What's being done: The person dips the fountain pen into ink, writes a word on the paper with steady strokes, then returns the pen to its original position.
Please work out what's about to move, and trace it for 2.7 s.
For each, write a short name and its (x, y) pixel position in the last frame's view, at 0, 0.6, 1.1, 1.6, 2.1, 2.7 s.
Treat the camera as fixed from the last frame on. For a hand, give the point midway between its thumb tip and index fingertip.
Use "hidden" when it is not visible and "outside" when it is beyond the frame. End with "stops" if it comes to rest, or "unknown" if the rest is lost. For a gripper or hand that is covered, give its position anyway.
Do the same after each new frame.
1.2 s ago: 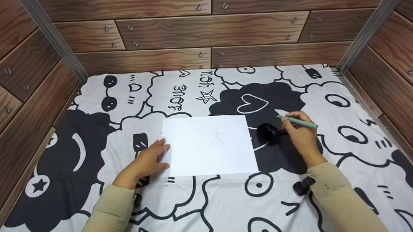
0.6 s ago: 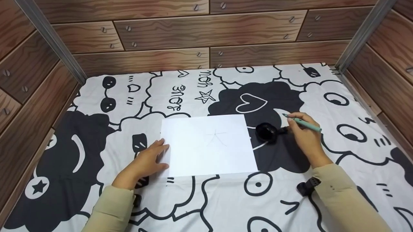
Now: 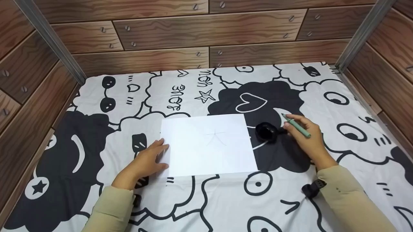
mint green fountain pen: (296, 126) (292, 129) (288, 133) (285, 138) stops
right hand: (289, 123) (292, 125) (288, 128) (285, 134) stops

